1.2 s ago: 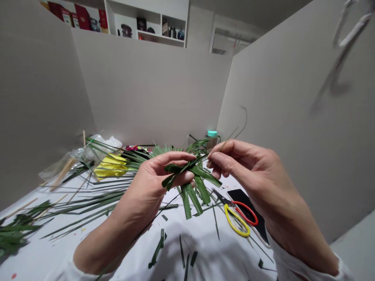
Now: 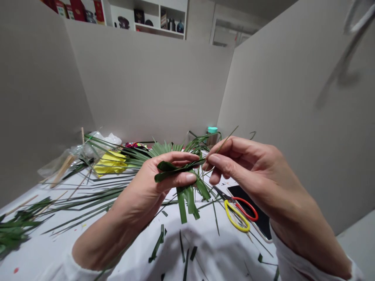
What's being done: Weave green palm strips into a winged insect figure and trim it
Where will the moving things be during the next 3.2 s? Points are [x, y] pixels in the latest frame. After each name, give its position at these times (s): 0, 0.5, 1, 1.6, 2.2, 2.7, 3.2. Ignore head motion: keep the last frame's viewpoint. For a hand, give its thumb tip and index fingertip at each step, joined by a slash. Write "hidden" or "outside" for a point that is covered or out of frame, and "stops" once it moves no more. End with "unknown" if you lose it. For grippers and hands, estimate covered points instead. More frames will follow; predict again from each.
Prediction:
woven green palm leaf insect figure: [183, 173] [183, 172] [173, 157] [178, 158] [180, 160] [182, 165] [193, 184]
thin palm leaf strand: [219, 148] [239, 139] [163, 188] [161, 203] [161, 200] [189, 194] [217, 189]
left hand: [206, 173]/[199, 157] [208, 173]/[199, 160] [182, 150]/[182, 143] [187, 159]/[181, 148] [191, 162]/[182, 149] [188, 156]/[196, 157] [202, 170]/[202, 186]
right hand: [204, 156]/[207, 167] [225, 141]/[228, 150] [170, 181]/[183, 152] [187, 164]/[187, 148] [193, 164]/[191, 141] [238, 140]/[235, 134] [217, 151]/[212, 140]

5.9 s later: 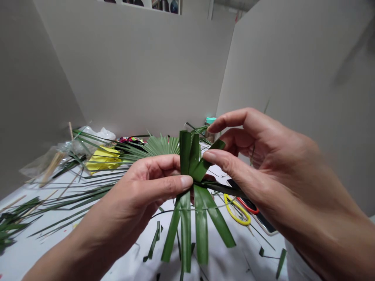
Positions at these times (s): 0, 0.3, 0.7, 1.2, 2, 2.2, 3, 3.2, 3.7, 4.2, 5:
woven green palm leaf insect figure: [193, 186] [193, 186] [186, 178] [177, 177] [180, 186] [179, 187] [184, 186] [185, 188] [184, 184] [183, 179] [188, 179]
thin palm leaf strand: [221, 206] [223, 208] [225, 188] hidden hidden [238, 190] [233, 220] [235, 225] [231, 221] [230, 216] [229, 212]
left hand: [202, 178]/[204, 161] [213, 170]/[221, 155] [199, 172]/[201, 162] [192, 161]/[196, 153] [193, 160]/[194, 149] [198, 170]/[194, 145] [186, 173]/[169, 160] [187, 159]/[182, 146] [186, 136]/[188, 125] [187, 160]/[177, 147] [196, 153]/[192, 131]
right hand: [200, 147]/[199, 131] [203, 149]/[203, 135] [203, 156]/[205, 107] unknown

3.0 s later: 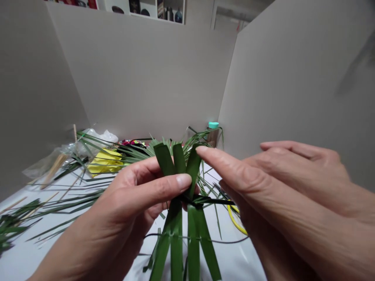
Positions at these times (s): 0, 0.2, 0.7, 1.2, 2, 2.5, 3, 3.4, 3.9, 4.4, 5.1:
woven green palm leaf insect figure: [185, 200] [186, 201] [185, 197] [184, 192] [189, 191] [186, 202] [187, 207] [189, 210] [191, 214] [192, 218] [194, 221]
thin palm leaf strand: [234, 241] [237, 248] [233, 242] [231, 235] [230, 230] [239, 248] [242, 254] [244, 259] [250, 262] [253, 262] [255, 271]
left hand: [187, 186]/[170, 171] [189, 172]/[184, 156] [188, 149]/[190, 135] [189, 173]/[179, 159] [198, 166]/[194, 142] [185, 152]/[188, 138] [192, 178]/[186, 161] [196, 179]/[190, 161] [195, 184]/[209, 163] [206, 187]/[211, 169] [202, 193]/[216, 170]
right hand: [233, 185]/[200, 144] [229, 179]/[208, 141] [235, 198]/[204, 186] [233, 196]/[209, 193] [197, 199]/[189, 196] [248, 193]/[210, 192] [240, 187]/[212, 195] [205, 191]/[190, 186] [195, 204]/[192, 187] [247, 191]/[211, 206] [230, 200]/[206, 212]

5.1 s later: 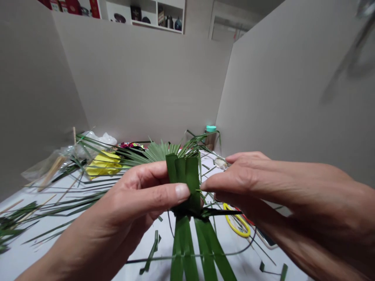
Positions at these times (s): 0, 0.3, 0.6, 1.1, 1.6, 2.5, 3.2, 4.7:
woven green palm leaf insect figure: [191, 211] [193, 210] [196, 207] [198, 210] [198, 211] [196, 212] [195, 211] [198, 218]
thin palm leaf strand: [244, 250] [247, 249] [250, 243] [252, 251] [254, 250] [251, 253] [247, 252] [256, 270]
left hand: [198, 186]/[211, 166] [201, 186]/[210, 167] [202, 182]/[210, 163] [204, 183]/[218, 170] [210, 180]/[214, 176] [208, 177]/[212, 171] [212, 154]/[216, 154] [207, 183]/[229, 183]
right hand: [224, 192]/[202, 202] [235, 187]/[207, 207] [225, 193]/[208, 207] [219, 189]/[204, 195] [235, 189]/[214, 201] [187, 213]/[181, 202] [229, 205]/[199, 206] [225, 188]/[208, 201]

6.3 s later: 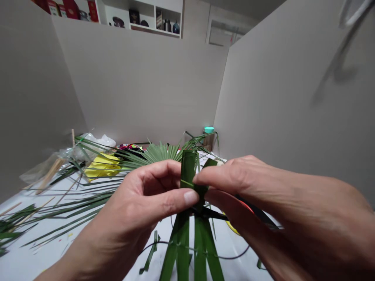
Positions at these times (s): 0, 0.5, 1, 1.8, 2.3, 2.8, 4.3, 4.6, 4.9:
woven green palm leaf insect figure: [192, 209] [189, 208] [185, 206] [186, 199] [191, 199] [190, 200] [199, 212] [198, 212] [197, 208]
thin palm leaf strand: [238, 256] [236, 256] hidden [225, 240] [230, 240] [233, 243] hidden [247, 245] [241, 240]
left hand: [210, 195]/[208, 178] [205, 189]/[191, 172] [194, 178]/[180, 168] [186, 171]/[176, 159] [196, 182]/[191, 176] [208, 142]/[209, 140] [205, 178]/[216, 172] [208, 182]/[212, 177] [205, 161]/[208, 156]
right hand: [206, 192]/[194, 197] [173, 200]/[172, 188] [223, 203]/[190, 198] [225, 206]/[202, 182] [238, 197]/[212, 209] [238, 192]/[217, 206] unknown

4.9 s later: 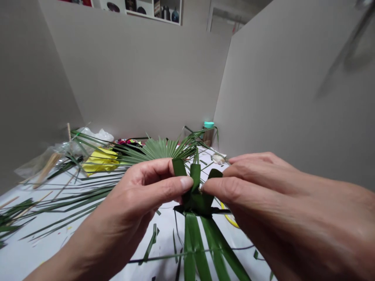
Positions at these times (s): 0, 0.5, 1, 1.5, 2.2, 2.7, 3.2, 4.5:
woven green palm leaf insect figure: [197, 211] [196, 217] [197, 223] [199, 222] [199, 221] [198, 220] [197, 228] [192, 213]
thin palm leaf strand: [246, 248] [249, 250] [248, 257] [250, 255] [251, 253] hidden [250, 270] [245, 274]
left hand: [207, 160]/[210, 153] [202, 186]/[215, 173] [201, 186]/[214, 173] [202, 186]/[220, 171] [199, 187]/[215, 170] [213, 159]/[218, 149] [208, 192]/[216, 186] [207, 193]/[199, 187]
right hand: [176, 207]/[176, 195] [230, 191]/[202, 205] [187, 207]/[172, 189] [234, 201]/[203, 216] [229, 192]/[205, 215] [179, 224]/[173, 198] unknown

